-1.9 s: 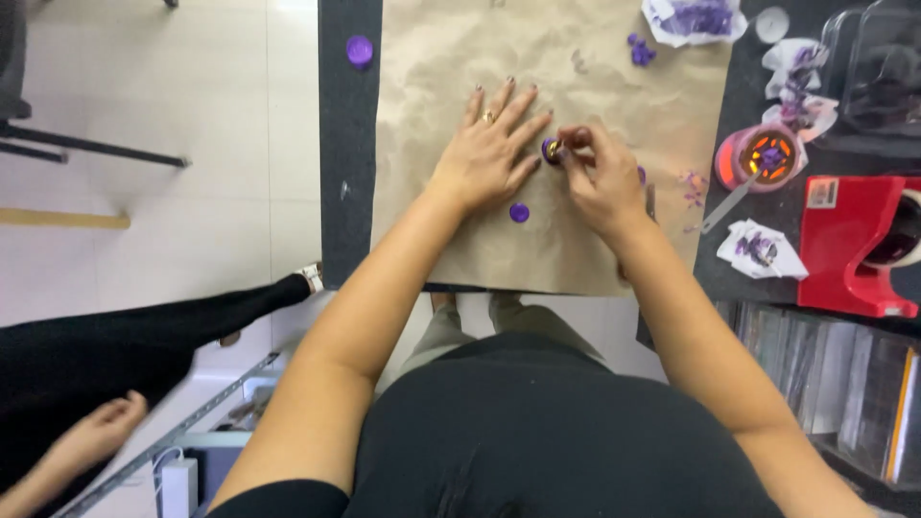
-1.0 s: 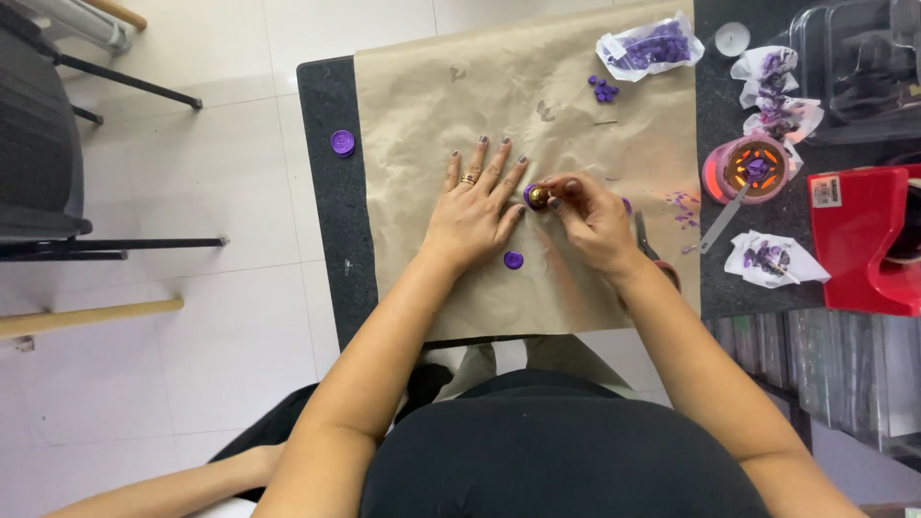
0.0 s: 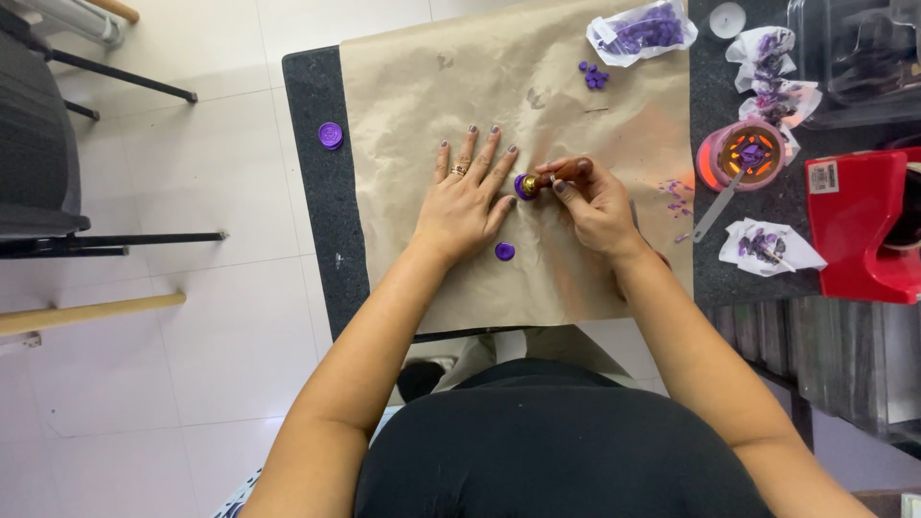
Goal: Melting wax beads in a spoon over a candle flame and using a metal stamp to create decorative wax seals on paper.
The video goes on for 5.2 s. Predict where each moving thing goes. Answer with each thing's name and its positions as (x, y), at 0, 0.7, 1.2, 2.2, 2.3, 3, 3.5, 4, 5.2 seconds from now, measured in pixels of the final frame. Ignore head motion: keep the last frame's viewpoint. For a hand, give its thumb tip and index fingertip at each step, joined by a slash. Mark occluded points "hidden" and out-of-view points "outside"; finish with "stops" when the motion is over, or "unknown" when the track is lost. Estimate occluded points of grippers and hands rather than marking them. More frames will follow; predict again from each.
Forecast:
wax stamp with wooden handle and brass head: (557, 176) (599, 155) (602, 209) (505, 245) stops
left hand: (515, 200)/(516, 150) (515, 200)/(518, 151) (476, 182)/(488, 164) (386, 287)/(354, 264) (384, 287)/(353, 265) (383, 289)/(356, 269) stops
right hand: (554, 180)/(550, 166) (599, 144)/(598, 142) (592, 212)/(598, 203) (511, 252)/(501, 245) (502, 250)/(505, 246) stops

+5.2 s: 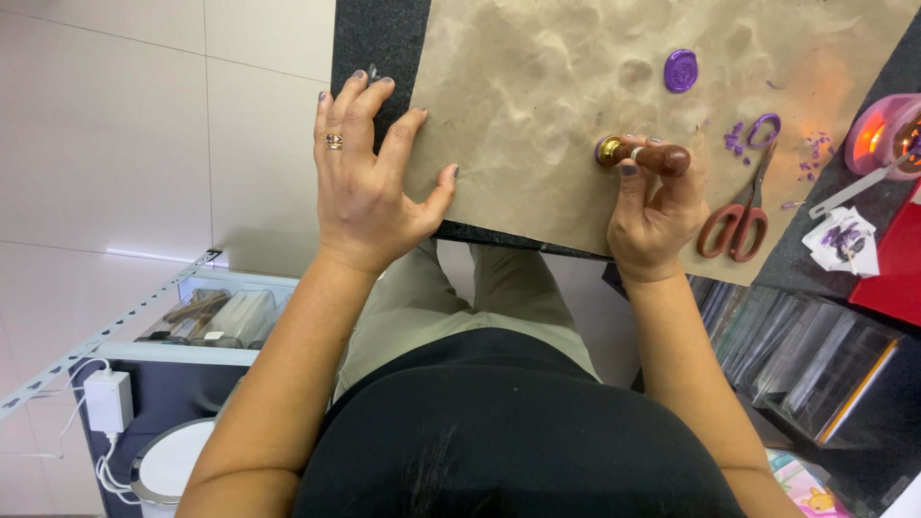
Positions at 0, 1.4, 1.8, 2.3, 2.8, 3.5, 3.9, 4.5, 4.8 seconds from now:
right hand: (634, 160)/(644, 155) (633, 161)/(644, 158) (635, 160)/(645, 156) (634, 161)/(642, 157) (633, 160)/(642, 157) (632, 161)/(645, 153) (631, 162)/(650, 153) (634, 161)/(645, 155) (618, 180)/(683, 130)

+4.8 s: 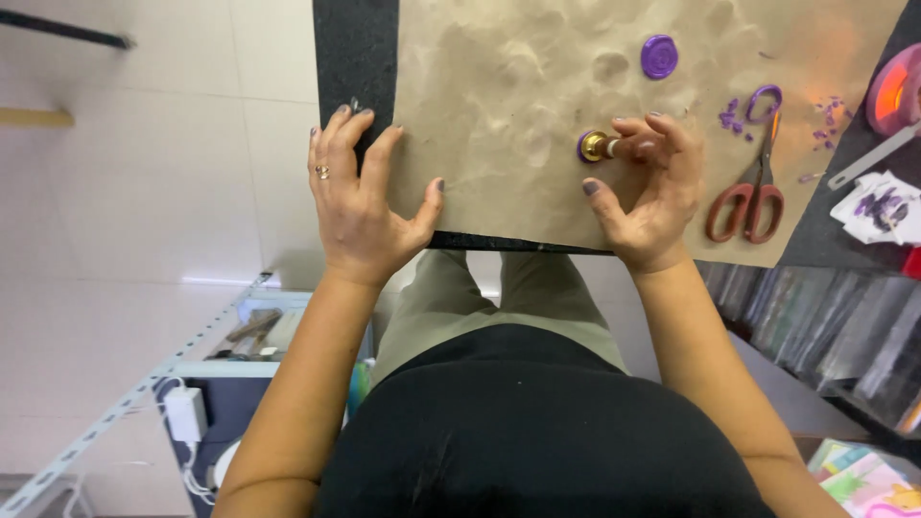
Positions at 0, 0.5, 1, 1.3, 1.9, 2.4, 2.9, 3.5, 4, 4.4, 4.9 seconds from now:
oval purple wax seal: (659, 56) (659, 56) (659, 56) (659, 56) (659, 56) (659, 56) (634, 58) (649, 55) (642, 56) stops
left hand: (434, 176)/(400, 135) (455, 168)/(422, 127) (468, 156)/(429, 115) (471, 154)/(428, 117) (475, 155)/(430, 116) (442, 156)/(415, 129) (602, 91)/outside (629, 103)/outside (635, 107)/outside (653, 89)/outside (648, 92)/outside
right hand: (593, 177)/(648, 121) (617, 168)/(698, 90) (648, 163)/(698, 107) (661, 156)/(696, 107) (665, 150)/(697, 103) (677, 103)/(687, 51) (642, 73)/(618, 27) (652, 90)/(637, 21) (661, 82)/(645, 57) (650, 86)/(655, 50) (653, 82)/(654, 59)

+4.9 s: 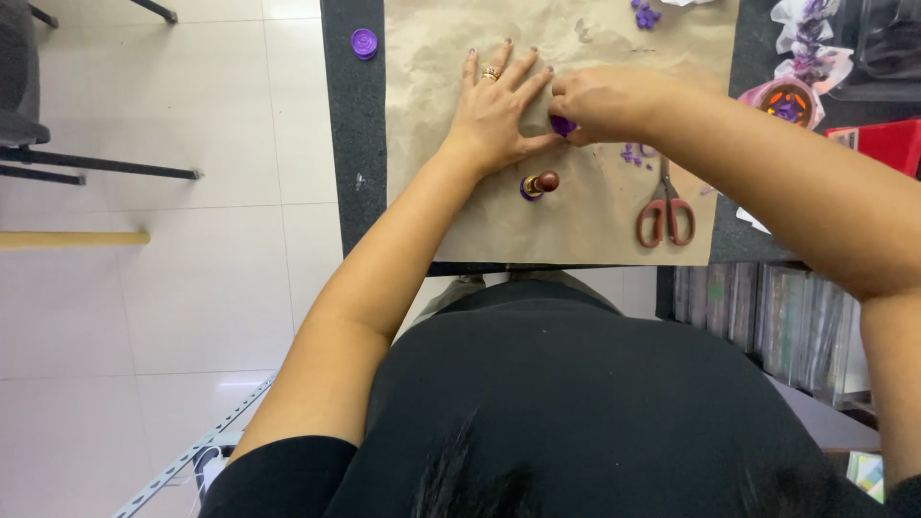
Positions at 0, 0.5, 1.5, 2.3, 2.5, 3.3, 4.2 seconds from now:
oval purple wax seal: (563, 124) hidden hidden hidden (559, 121) (559, 114) (606, 83)
left hand: (561, 141)/(548, 71) (561, 153)/(552, 71) (565, 152)/(555, 69) (565, 155)/(557, 68) (566, 157)/(558, 66) (566, 157)/(558, 62) (583, 82)/(588, 88)
right hand: (572, 137)/(570, 122) (565, 117)/(567, 123) (563, 121)/(570, 129) (568, 115)/(567, 120) (558, 134)/(559, 108) (558, 113)/(560, 109) (608, 82)/(610, 72)

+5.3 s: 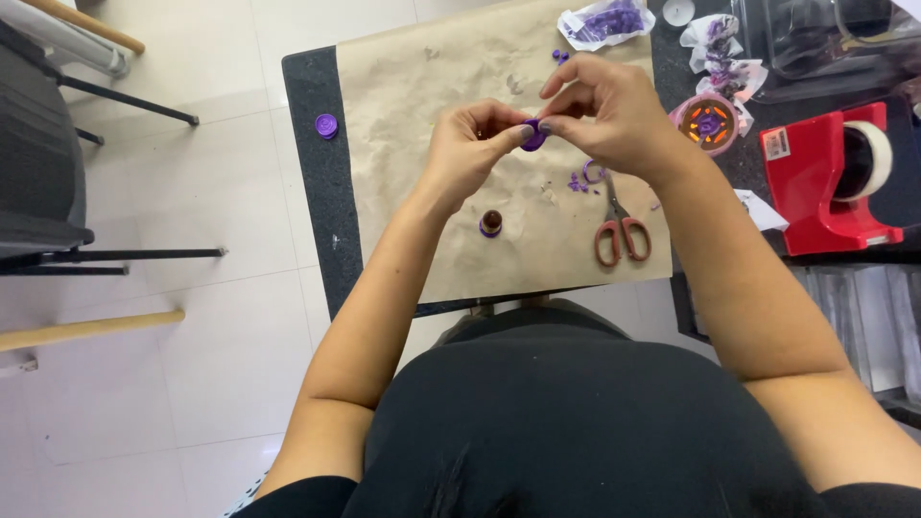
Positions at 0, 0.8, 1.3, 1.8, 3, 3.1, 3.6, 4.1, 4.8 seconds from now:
oval purple wax seal: (531, 135) (504, 134) (487, 131) (502, 129) (320, 126) stops
left hand: (532, 128)/(532, 123) (492, 131)/(494, 139) (476, 132)/(477, 134) (488, 135)/(489, 135) (289, 125)/(301, 127) (295, 134)/(300, 122) (326, 137)/(310, 118) (335, 139)/(327, 103) (317, 134)/(329, 110)
right hand: (543, 123)/(548, 99) (512, 126)/(515, 107) (540, 117)/(535, 101) (507, 125)/(511, 111) (509, 136)/(503, 127) stops

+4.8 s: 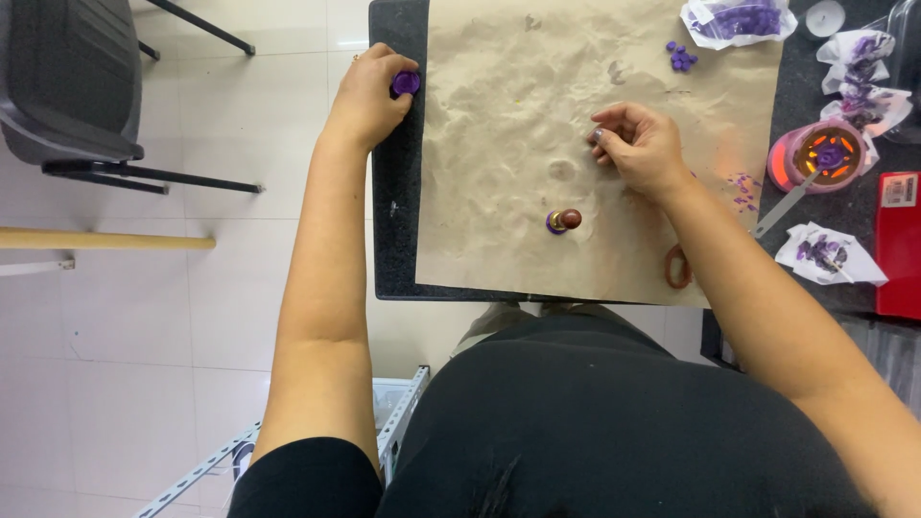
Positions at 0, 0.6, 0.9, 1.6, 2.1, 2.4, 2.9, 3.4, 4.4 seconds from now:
left hand: (399, 93)/(416, 69) (402, 97)/(412, 69) (403, 98)/(411, 78) (402, 94)/(406, 75) (395, 96)/(404, 64) (393, 97)/(409, 63) (414, 111)/(395, 54) (419, 97)/(410, 66) (415, 84)/(412, 92)
right hand: (599, 133)/(594, 122) (599, 133)/(593, 122) (599, 133)/(594, 122) (599, 132)/(594, 121) (598, 132)/(594, 121) (598, 132)/(593, 121) (599, 133)/(593, 122) (602, 131)/(596, 122) (747, 269)/(734, 255)

